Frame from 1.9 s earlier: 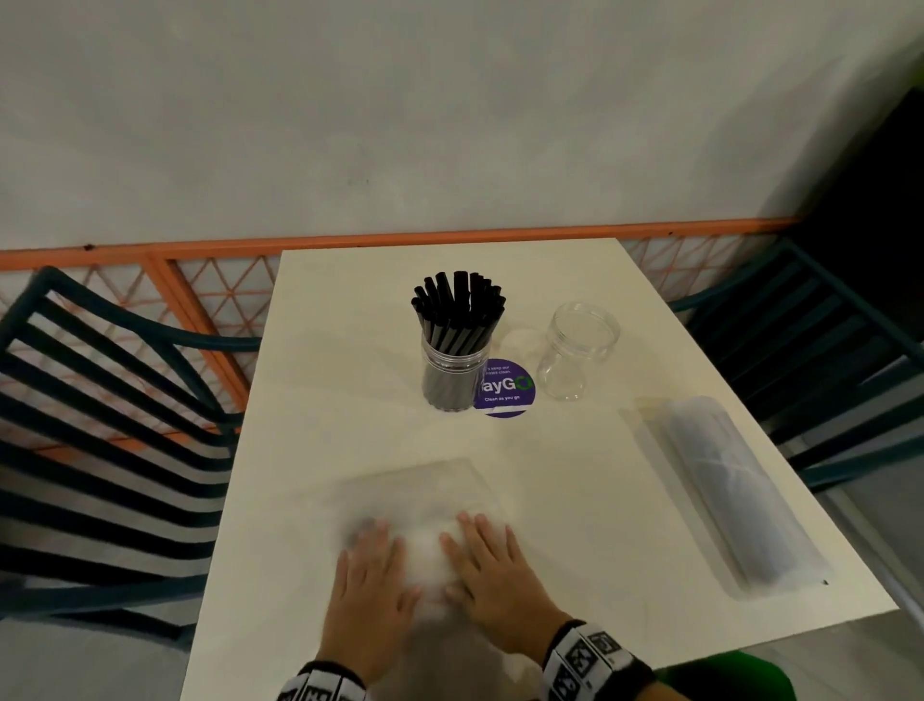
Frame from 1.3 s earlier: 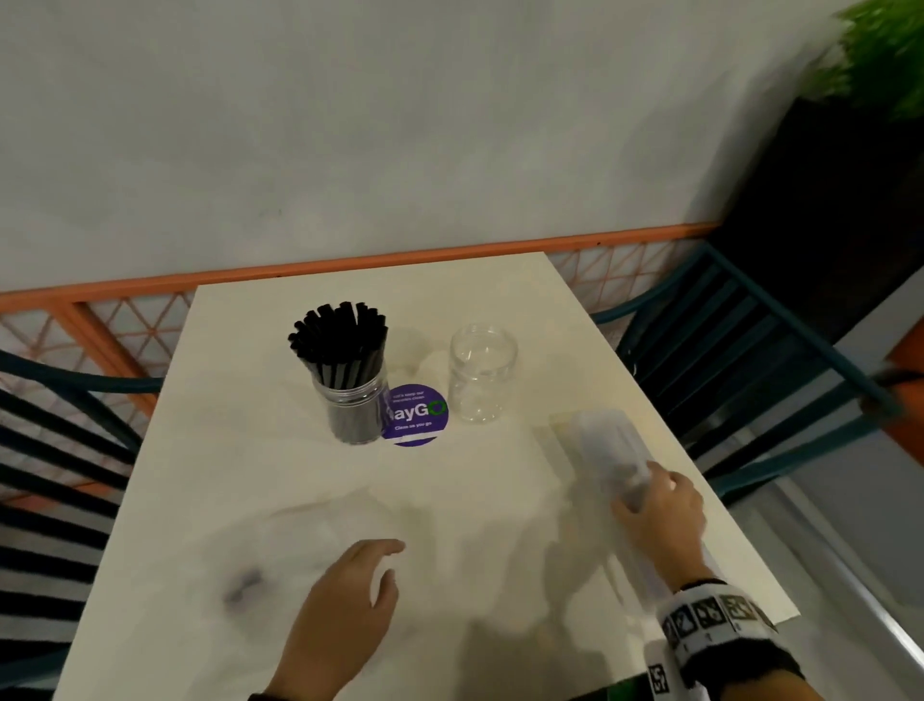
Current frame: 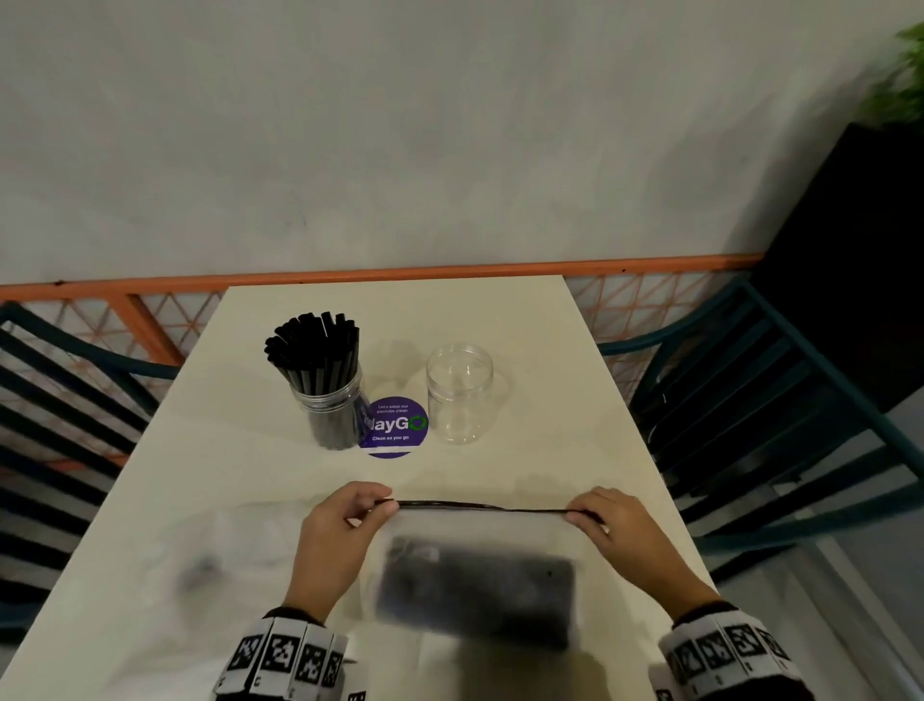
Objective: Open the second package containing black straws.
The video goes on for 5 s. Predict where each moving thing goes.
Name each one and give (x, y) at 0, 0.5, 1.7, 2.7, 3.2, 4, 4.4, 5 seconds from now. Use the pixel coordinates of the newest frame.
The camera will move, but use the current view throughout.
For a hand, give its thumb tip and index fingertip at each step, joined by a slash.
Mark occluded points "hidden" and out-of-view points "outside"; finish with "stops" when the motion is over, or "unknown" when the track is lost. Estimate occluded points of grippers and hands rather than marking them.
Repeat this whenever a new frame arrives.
frosted plastic zip bag with black zipper: (479, 571) (500, 522) (444, 505) (457, 500) (462, 498) (462, 492) (455, 460) (470, 477)
bundle of thin black straws: (476, 593) (514, 614) (462, 573) (473, 567) (466, 554) (463, 555) (449, 497) (468, 525)
left hand: (393, 503)/(393, 498) (390, 431)/(381, 420) (295, 412)/(302, 412) (379, 440)/(385, 406) (389, 456)/(379, 423) (379, 431)/(390, 433) (361, 412)/(402, 421) (393, 451)/(372, 448)
right hand: (562, 511)/(561, 517) (586, 410)/(581, 393) (580, 412)/(575, 410) (550, 425)/(560, 416) (563, 423)/(556, 404) (551, 438)/(542, 424) (563, 444)/(547, 436) (575, 400)/(560, 420)

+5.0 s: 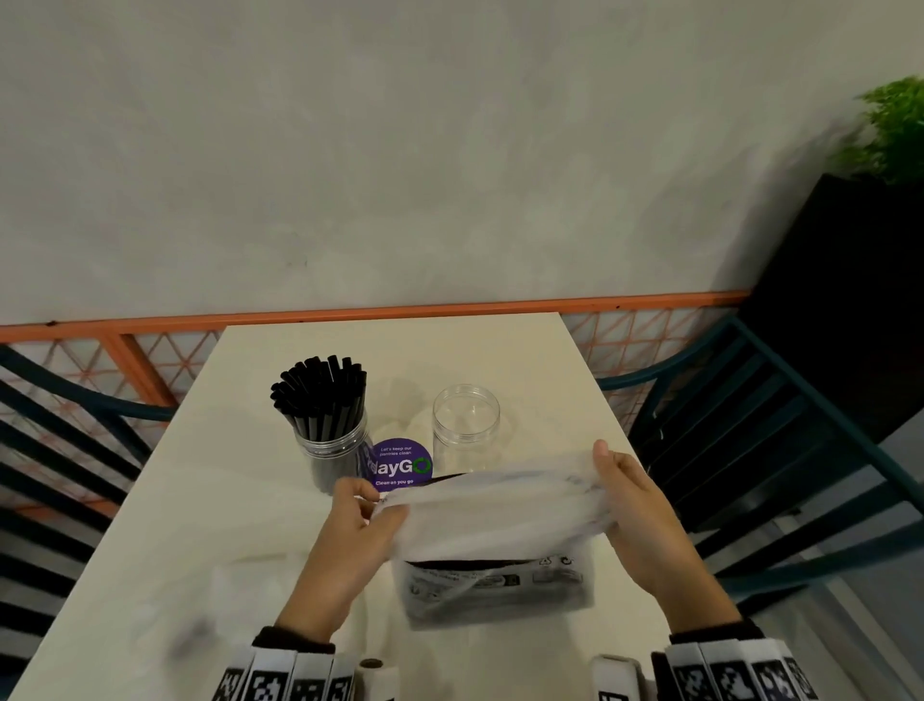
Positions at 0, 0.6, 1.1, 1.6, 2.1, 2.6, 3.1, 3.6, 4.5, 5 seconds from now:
frosted plastic zip bag with black zipper: (495, 535) (493, 549) (490, 537) (494, 537) (492, 534) (495, 547) (492, 555) (497, 557) (498, 547) (486, 558)
bundle of thin black straws: (495, 587) (486, 598) (486, 573) (493, 583) (484, 586) (490, 583) (489, 574) (489, 583) (496, 574) (483, 552)
left hand: (408, 504)/(386, 501) (403, 507)/(413, 503) (425, 525)/(417, 502) (396, 509)/(392, 504) (402, 515)/(418, 515) (429, 532)/(435, 504) (403, 533)/(396, 559) (397, 550)/(398, 554) (423, 552)/(417, 562) (400, 549)/(395, 538)
right hand: (590, 446)/(575, 466) (589, 496)/(576, 504) (579, 528)/(599, 512) (578, 488)/(575, 496) (568, 515)/(568, 496) (585, 522)/(595, 489) (581, 531)/(581, 517) (598, 537)/(584, 529) (597, 516)/(600, 534) (571, 530)/(583, 526)

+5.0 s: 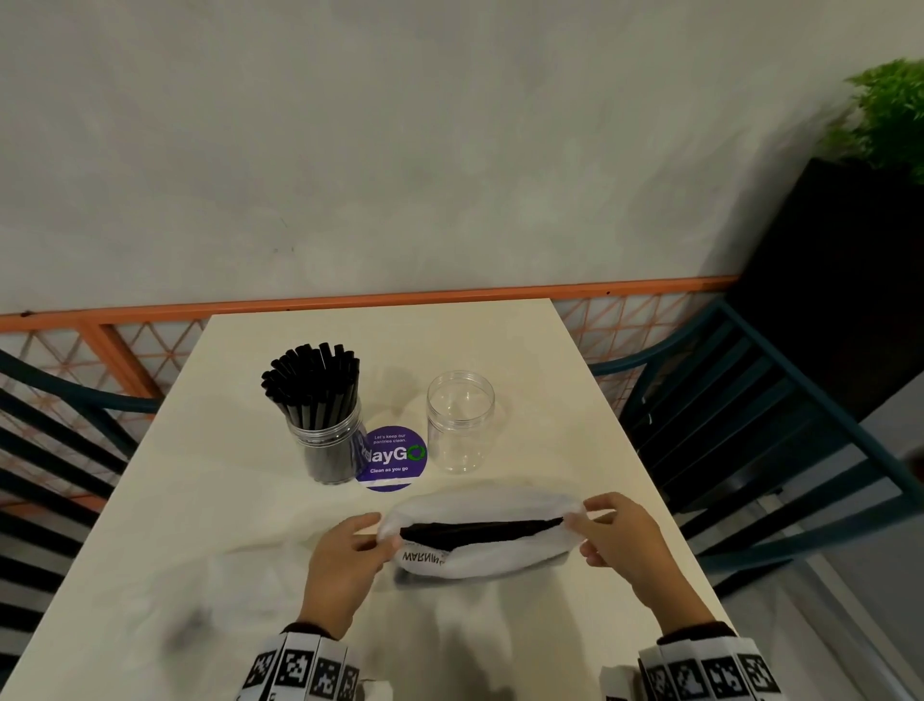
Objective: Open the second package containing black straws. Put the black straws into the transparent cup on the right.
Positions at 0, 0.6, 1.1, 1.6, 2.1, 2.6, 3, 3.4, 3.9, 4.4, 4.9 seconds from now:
frosted plastic zip bag with black zipper: (484, 542) (484, 536) (491, 545) (507, 577) (480, 575) (475, 593) (457, 590) (482, 560) (497, 560) stops
bundle of thin black straws: (481, 536) (484, 533) (494, 543) (507, 592) (480, 573) (479, 577) (452, 564) (498, 538) (519, 538) (527, 534) (522, 524)
left hand: (397, 535)/(393, 525) (396, 547)/(407, 540) (428, 537)/(431, 545) (413, 558)/(389, 542) (413, 551)/(440, 550) (403, 581)/(429, 525) (425, 549)/(459, 513) (417, 539)/(416, 474) (429, 516)/(416, 526) (426, 506)/(427, 519) (461, 546)/(467, 488)
right hand: (567, 512)/(579, 508) (574, 516)/(587, 520) (578, 499)/(575, 521) (582, 523)/(586, 540) (527, 552)/(518, 559) (532, 599)/(519, 523) (445, 573)/(436, 528) (478, 537)/(465, 509) (483, 557)/(484, 474) (500, 529)/(501, 507) (480, 537)/(495, 478)

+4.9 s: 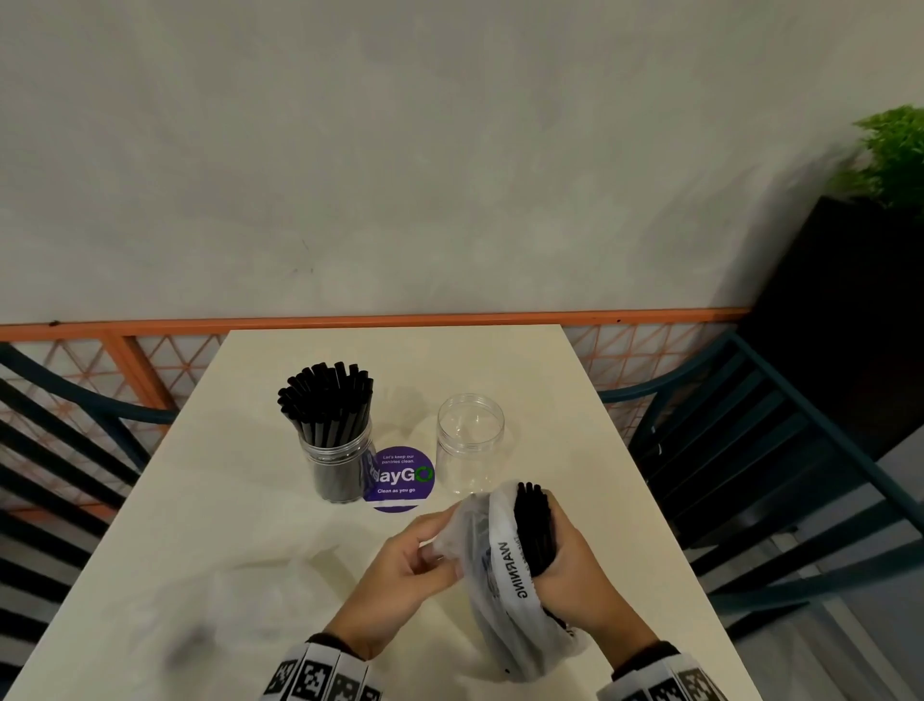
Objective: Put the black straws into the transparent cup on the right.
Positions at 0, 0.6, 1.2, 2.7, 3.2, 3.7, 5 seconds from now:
frosted plastic zip bag with black zipper: (502, 585) (500, 581) (473, 594) (498, 563) (492, 569) (485, 609) (502, 608)
bundle of thin black straws: (530, 552) (522, 543) (508, 551) (481, 490) (476, 488) (472, 549) (493, 588)
left hand: (469, 571)/(475, 512) (469, 554)/(478, 516) (450, 546)/(461, 493) (490, 582)/(488, 558) (500, 601)/(516, 589) (505, 632)/(482, 539) (504, 506)/(501, 475)
right hand: (488, 563)/(504, 504) (484, 563)/(505, 491) (494, 628)/(509, 517) (533, 566)/(521, 536) (510, 564)/(509, 528) (525, 566)/(503, 540) (497, 629)/(496, 544)

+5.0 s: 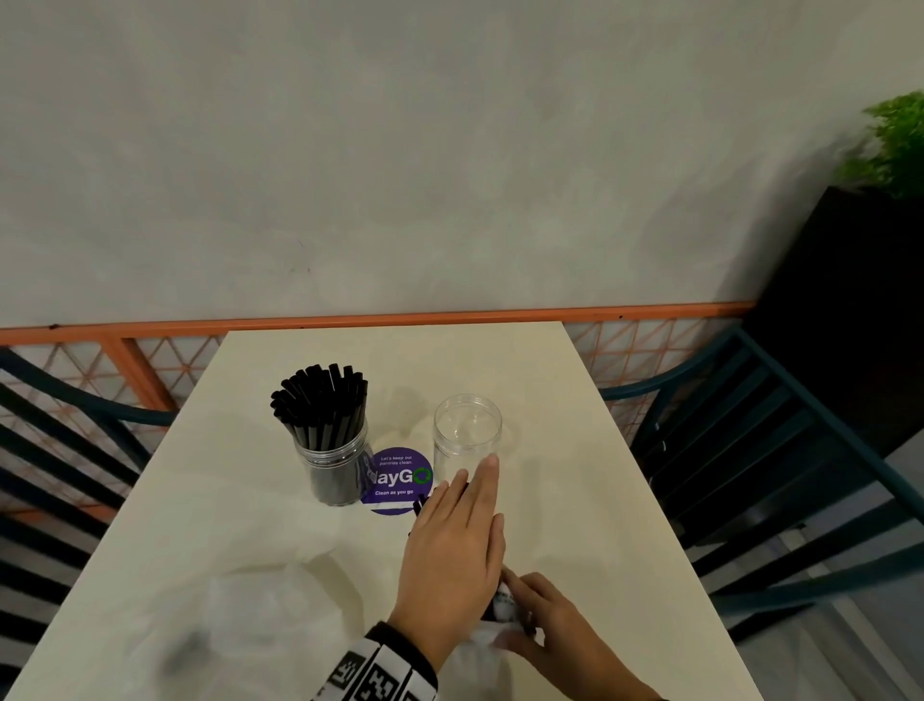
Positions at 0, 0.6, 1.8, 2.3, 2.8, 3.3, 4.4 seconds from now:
frosted plastic zip bag with black zipper: (498, 614) (517, 596) (538, 319) (488, 347) (513, 260) (509, 426) (445, 647)
bundle of thin black straws: (488, 595) (495, 503) (498, 401) (487, 406) (489, 406) (479, 415) (479, 415)
left hand: (499, 512)/(496, 479) (501, 508)/(491, 491) (511, 421)/(455, 393) (494, 433)/(454, 404) (503, 424)/(443, 393) (469, 441)/(487, 464) (394, 694)/(371, 666)
right hand: (493, 637)/(493, 548) (504, 609)/(497, 559) (550, 379)/(525, 359) (487, 425)/(475, 416) (531, 321)/(498, 313) (521, 490)/(540, 401) (508, 605)/(500, 597)

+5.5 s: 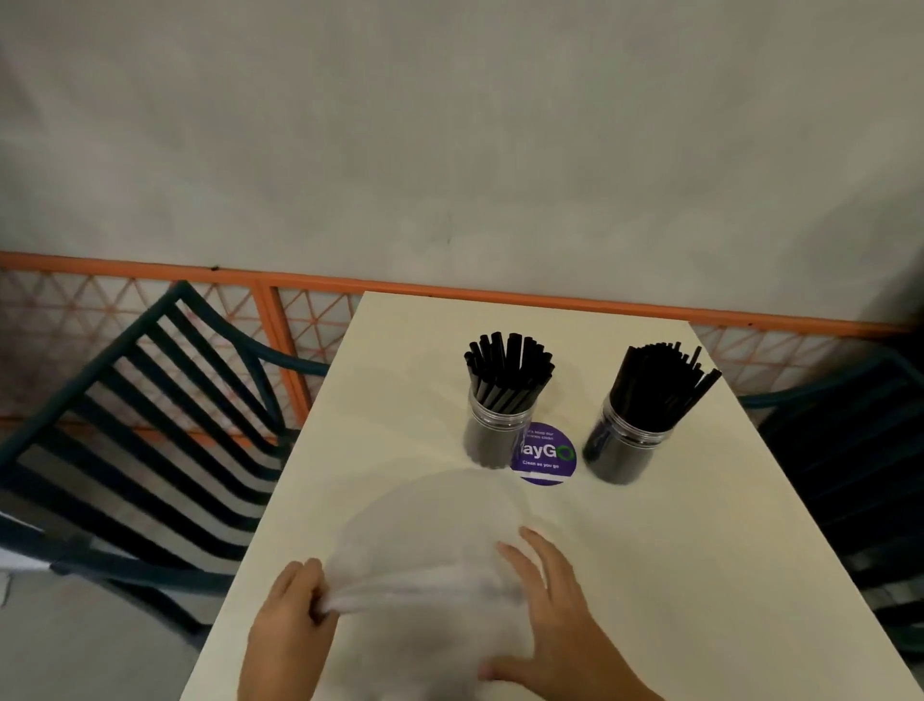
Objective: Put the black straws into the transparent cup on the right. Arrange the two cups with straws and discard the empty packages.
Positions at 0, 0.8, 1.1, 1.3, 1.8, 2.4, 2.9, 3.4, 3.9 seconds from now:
frosted plastic zip bag with black zipper: (426, 585) (464, 559) (485, 525) (501, 498) hidden hidden hidden hidden hidden
left hand: (330, 618)/(315, 599) (386, 566)/(431, 542) (513, 533)/(523, 505) (628, 494)/(612, 442) (682, 414)/(610, 349) (685, 413)/(631, 338) (688, 400)/(650, 350) (688, 402)/(652, 349) (682, 420)/(638, 356)
right hand: (474, 661)/(490, 552) (512, 588)/(499, 593) (684, 538)/(678, 518) (714, 482)/(716, 442) (648, 421)/(662, 350) (634, 422)/(655, 361) (635, 393)/(649, 350) (631, 386)/(641, 351) (638, 411)/(668, 348)

